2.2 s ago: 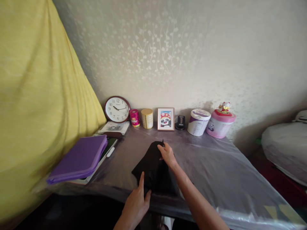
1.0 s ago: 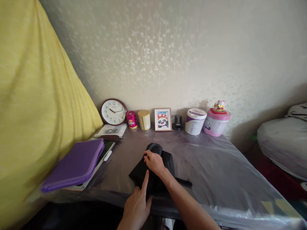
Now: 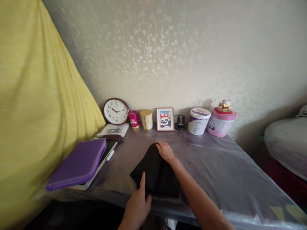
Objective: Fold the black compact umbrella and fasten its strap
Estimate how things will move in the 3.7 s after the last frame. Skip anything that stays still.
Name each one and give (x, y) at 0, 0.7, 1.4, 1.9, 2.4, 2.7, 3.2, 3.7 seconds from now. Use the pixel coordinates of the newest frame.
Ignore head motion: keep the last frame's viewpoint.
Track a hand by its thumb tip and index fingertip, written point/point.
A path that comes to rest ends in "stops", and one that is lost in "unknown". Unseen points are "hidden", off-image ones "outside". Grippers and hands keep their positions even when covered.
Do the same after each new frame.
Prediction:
left hand: (147, 194)/(142, 173) (146, 187)/(140, 173) (147, 188)/(140, 173) (147, 190)/(141, 172) (146, 194)/(141, 175) stops
right hand: (158, 145)/(156, 142) (175, 156)/(174, 160) (174, 157)/(175, 164) (168, 151)/(168, 156) (154, 148)/(157, 144) (150, 150)/(154, 145) (148, 154)/(150, 146) (148, 170)/(143, 167)

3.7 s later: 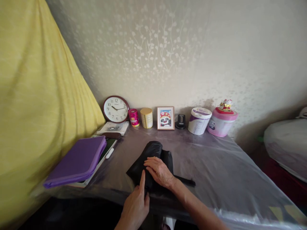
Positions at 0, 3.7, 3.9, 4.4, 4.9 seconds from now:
black compact umbrella: (151, 168) (159, 168) stops
right hand: (148, 168)/(143, 166) (172, 155)/(171, 153) (162, 151)/(162, 148) (151, 154)/(152, 150) (150, 157)/(147, 156)

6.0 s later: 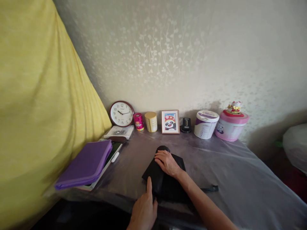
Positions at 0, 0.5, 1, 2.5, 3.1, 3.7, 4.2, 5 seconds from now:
right hand: (157, 156)/(155, 155) (186, 157)/(184, 155) (185, 166)/(183, 165) (155, 156)/(156, 154) (151, 165)/(148, 161) (158, 153)/(155, 152) (157, 159)/(153, 156) (180, 164)/(176, 163)

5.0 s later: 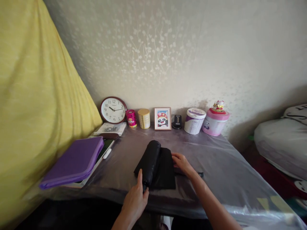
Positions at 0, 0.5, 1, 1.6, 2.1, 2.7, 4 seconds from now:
right hand: (172, 157)/(168, 156) (168, 154)/(167, 157) (164, 153)/(165, 156) (147, 149)/(149, 144) (140, 152)/(141, 149) (140, 166)/(136, 166) (164, 153)/(163, 153)

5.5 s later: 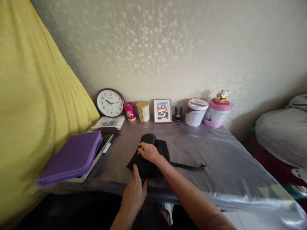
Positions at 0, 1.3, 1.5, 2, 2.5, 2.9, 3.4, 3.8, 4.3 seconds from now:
right hand: (140, 149)/(139, 147) (161, 137)/(159, 135) (169, 143)/(166, 142) (166, 145)/(165, 140) (157, 145)/(157, 142) (152, 144)/(153, 137) (145, 145)/(146, 139) (141, 153)/(138, 149) (143, 163)/(138, 160)

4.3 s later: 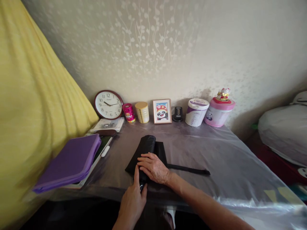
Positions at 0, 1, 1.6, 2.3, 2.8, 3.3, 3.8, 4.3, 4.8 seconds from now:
right hand: (142, 167)/(137, 164) (164, 148)/(161, 147) (154, 149)/(155, 144) (150, 147)/(147, 144) (147, 146)/(150, 143) (149, 148)/(149, 142) (149, 148)/(147, 144) (149, 148)/(148, 143) (150, 149)/(151, 143)

